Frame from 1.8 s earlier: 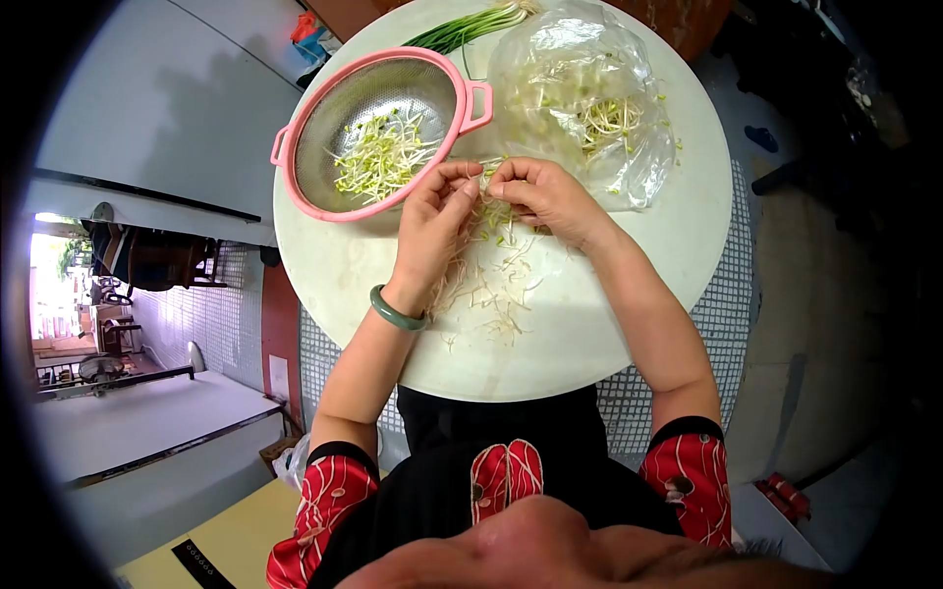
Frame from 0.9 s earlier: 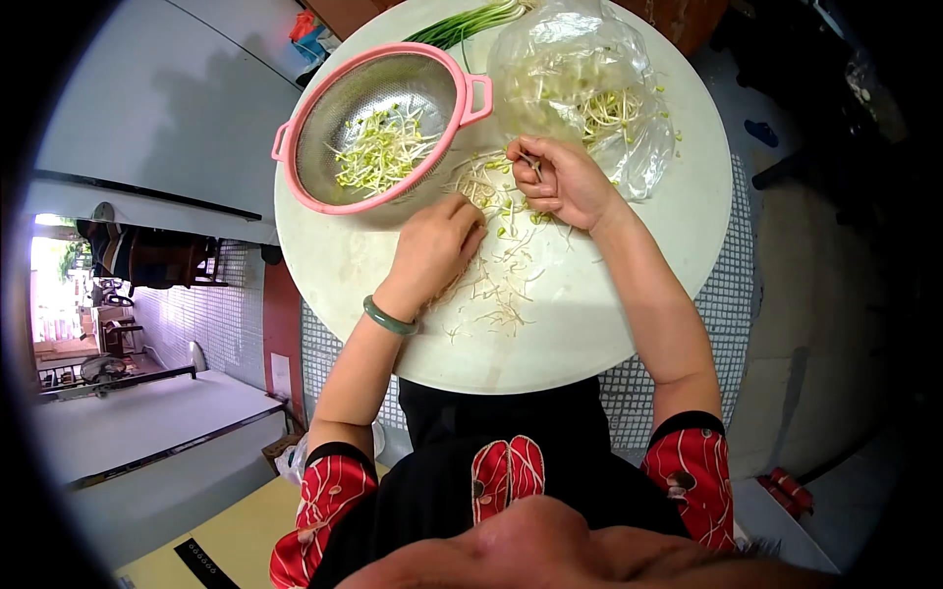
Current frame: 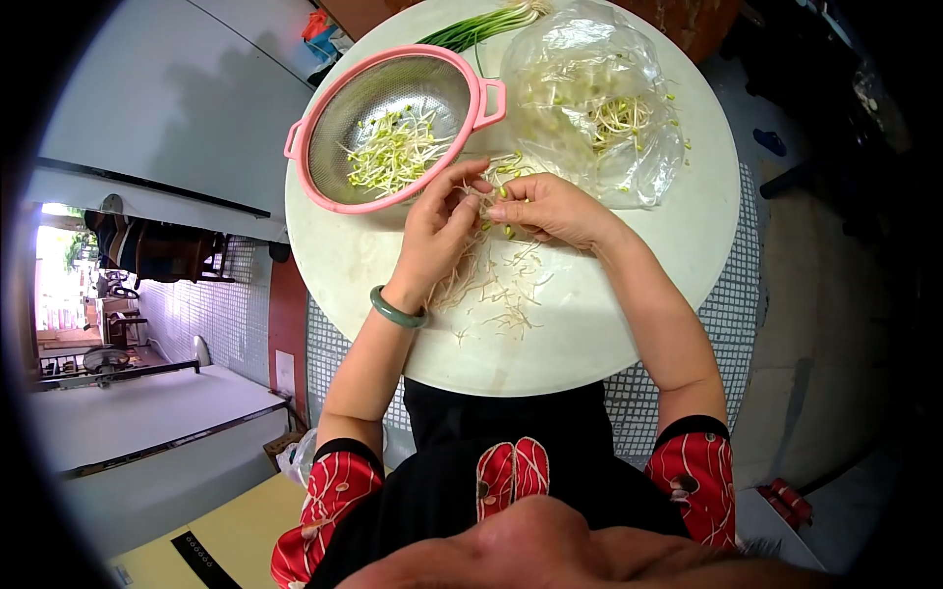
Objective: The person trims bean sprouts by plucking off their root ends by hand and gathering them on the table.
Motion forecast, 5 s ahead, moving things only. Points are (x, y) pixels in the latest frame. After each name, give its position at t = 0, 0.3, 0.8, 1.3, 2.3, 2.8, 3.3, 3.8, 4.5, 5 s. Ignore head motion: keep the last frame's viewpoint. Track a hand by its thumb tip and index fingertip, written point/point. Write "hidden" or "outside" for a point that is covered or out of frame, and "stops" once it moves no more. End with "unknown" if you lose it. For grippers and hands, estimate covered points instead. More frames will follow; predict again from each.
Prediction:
bunch of bean sprouts: (513, 203) (517, 196) (519, 196) (543, 201) (523, 197) (545, 179) (543, 195) (537, 196) (528, 197) (524, 193)
left hand: (479, 197)/(483, 169) (466, 205)/(464, 192) (456, 218)/(449, 208) (488, 202)/(490, 201) (477, 215)/(478, 208) (467, 232)/(460, 223) (481, 227)/(478, 220) (486, 224)/(483, 216) (480, 213)/(481, 208) (480, 206)/(492, 209)
right hand: (490, 210)/(503, 222) (496, 202)/(511, 215) (502, 201)/(513, 214) (527, 181)/(531, 197) (498, 206)/(507, 217) (539, 153)/(533, 173) (518, 170)/(520, 184) (514, 173)/(517, 186) (509, 181)/(506, 186) (492, 208)/(492, 206)

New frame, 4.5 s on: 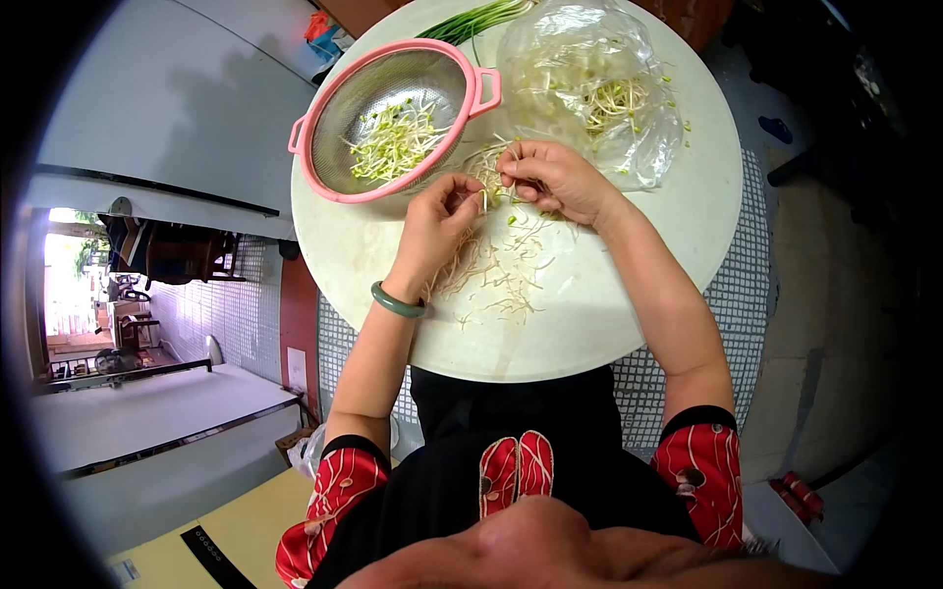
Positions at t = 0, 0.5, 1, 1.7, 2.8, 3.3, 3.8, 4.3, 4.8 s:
bunch of bean sprouts: (525, 180) (520, 176) (520, 175) (531, 167) (526, 165) (520, 174) (542, 160) (545, 156) (517, 163)
right hand: (505, 165)/(503, 170) (489, 191)/(489, 190) (491, 190)/(496, 191) (526, 147)/(515, 158) (497, 175)/(504, 177) (491, 185)/(498, 190) (544, 137)/(530, 150) (536, 133)/(531, 146) (498, 171)/(500, 182)

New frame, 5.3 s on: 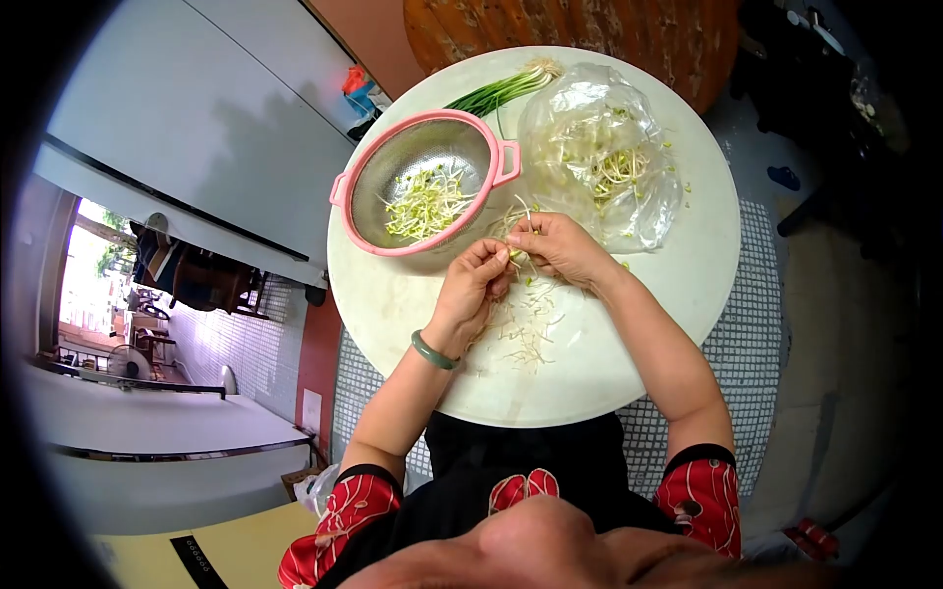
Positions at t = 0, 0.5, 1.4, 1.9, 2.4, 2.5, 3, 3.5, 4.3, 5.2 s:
bunch of bean sprouts: (530, 225) (530, 230) (524, 231) (520, 248) (539, 243) (549, 237) (552, 233) (536, 229) (516, 256) (527, 237)
single bean sprout: hidden hidden hidden hidden hidden hidden (448, 295) (457, 274) (499, 281) hidden
left hand: (504, 251)/(504, 257) (511, 259)/(512, 260) (505, 283)/(501, 284) (488, 265)/(494, 252) (476, 277)/(476, 271) (470, 280)/(470, 276) (450, 286)/(455, 274) (451, 273)/(451, 268) (492, 281)/(502, 285) (476, 274)/(483, 273)
right hand: (512, 239)/(511, 245) (510, 238)/(511, 244) (510, 240)/(512, 250) (503, 262)/(509, 267) (532, 224)/(529, 239) (547, 207)/(536, 229) (538, 211)/(542, 225) (522, 224)/(526, 234) (498, 271)/(500, 275) (514, 247)/(513, 251)

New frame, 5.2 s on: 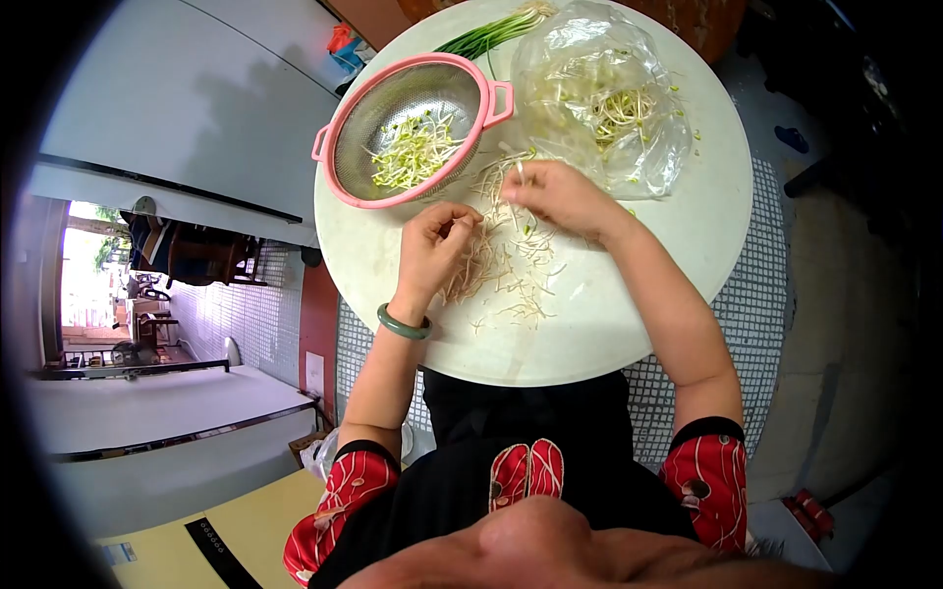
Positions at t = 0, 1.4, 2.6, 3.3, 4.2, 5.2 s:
bunch of bean sprouts: (523, 181) (534, 184) (548, 173) (533, 169) (529, 197) (567, 170)
left hand: (468, 223)/(476, 222) (492, 208)/(490, 199) (494, 190)/(500, 192) (504, 200)/(510, 202) (494, 201)/(495, 202) (497, 179)/(493, 173)
right hand: (509, 192)/(508, 197) (513, 201)/(517, 205) (528, 157)/(526, 164) (509, 180)/(509, 178) (515, 203)/(521, 209) (546, 146)/(549, 161)

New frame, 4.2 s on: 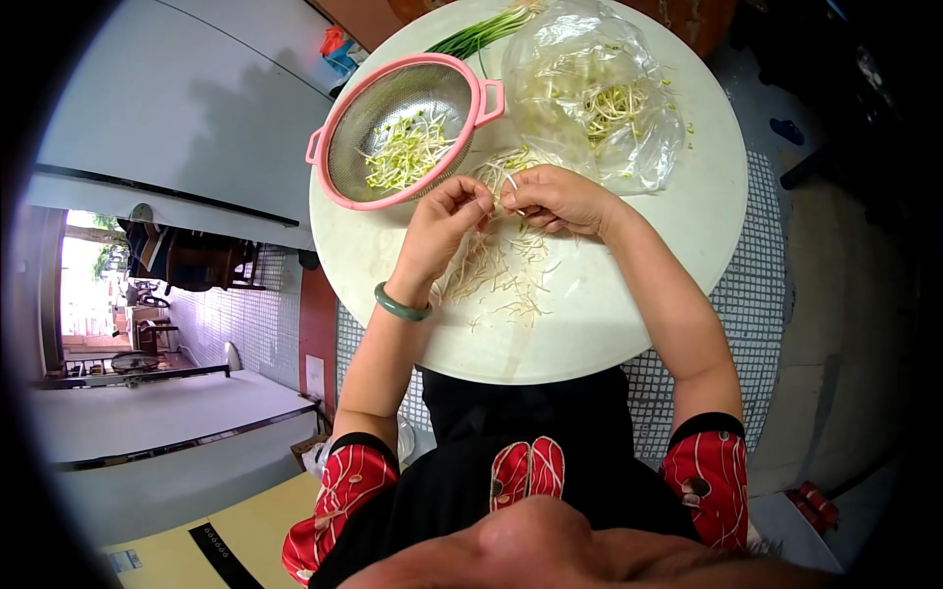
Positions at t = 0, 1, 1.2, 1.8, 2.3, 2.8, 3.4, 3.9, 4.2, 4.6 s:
bunch of bean sprouts: (522, 194) (558, 167) (559, 168) (529, 155) (530, 147) (549, 133) (550, 159) (529, 153) (533, 146) (535, 142)
single bean sprout: hidden hidden (497, 169) (508, 191) (513, 181) (536, 151) hidden hidden hidden hidden
single bean sprout: hidden hidden hidden hidden hidden hidden (495, 180) (502, 175) (512, 176) (519, 153)
left hand: (486, 199)/(488, 200) (490, 178)/(486, 172) (488, 177)/(487, 181) (503, 189)/(510, 194) (510, 197)/(515, 198) (486, 213)/(497, 209) (490, 192)/(481, 187) (498, 186)/(496, 180) (499, 191)/(506, 189) (497, 196)/(502, 196)
right hand: (507, 201)/(514, 207) (537, 143)/(541, 158) (534, 143)/(540, 157) (508, 164)/(508, 168) (511, 158)/(507, 164) (541, 133)/(535, 142) (533, 145)/(536, 156) (513, 157)/(508, 168) (518, 147)/(512, 157) (521, 144)/(518, 156)

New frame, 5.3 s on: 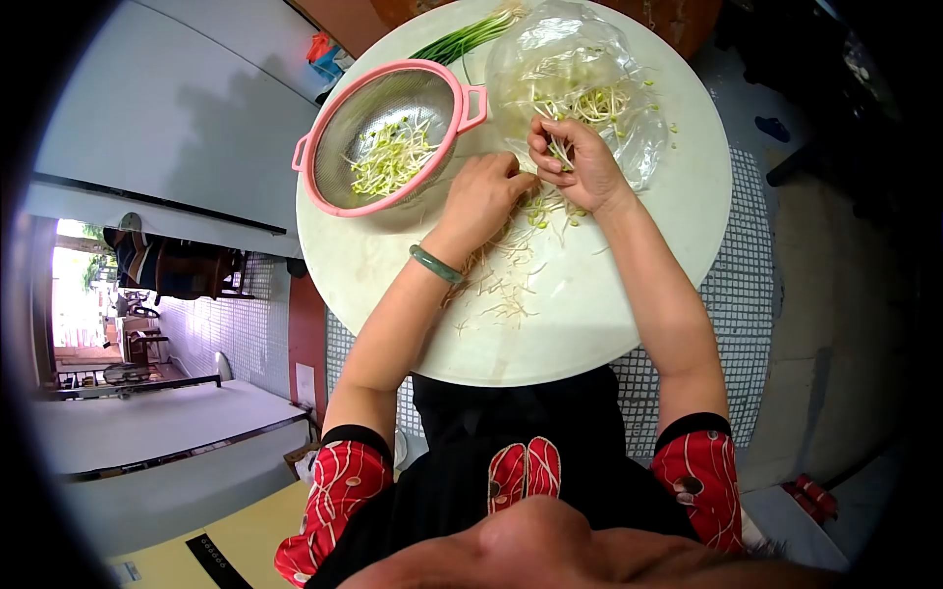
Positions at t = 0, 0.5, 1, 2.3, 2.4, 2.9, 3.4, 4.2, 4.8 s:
bunch of bean sprouts: (557, 149) (541, 154) (532, 141) (574, 144) (574, 145) (538, 150) (537, 149) (556, 133) (565, 131)
single bean sprout: (528, 188) (490, 154) (514, 169) hidden hidden hidden hidden hidden hidden
single bean sprout: hidden hidden hidden hidden (511, 186) (501, 156) (503, 150) (522, 158) hidden
left hand: (521, 192)/(524, 185) (493, 156)/(489, 157) (512, 180)/(518, 176) (496, 204)/(490, 195) (503, 193)/(498, 185) (496, 158)/(490, 146) (497, 151)/(501, 144) (511, 191)/(520, 194) (497, 200)/(505, 204)
right hand: (548, 121)/(539, 131) (521, 138)/(517, 145) (508, 144)/(509, 144) (567, 108)/(557, 117) (560, 110)/(555, 118) (510, 150)/(510, 157) (513, 146)/(512, 161) (533, 119)/(531, 127) (553, 110)/(541, 121)

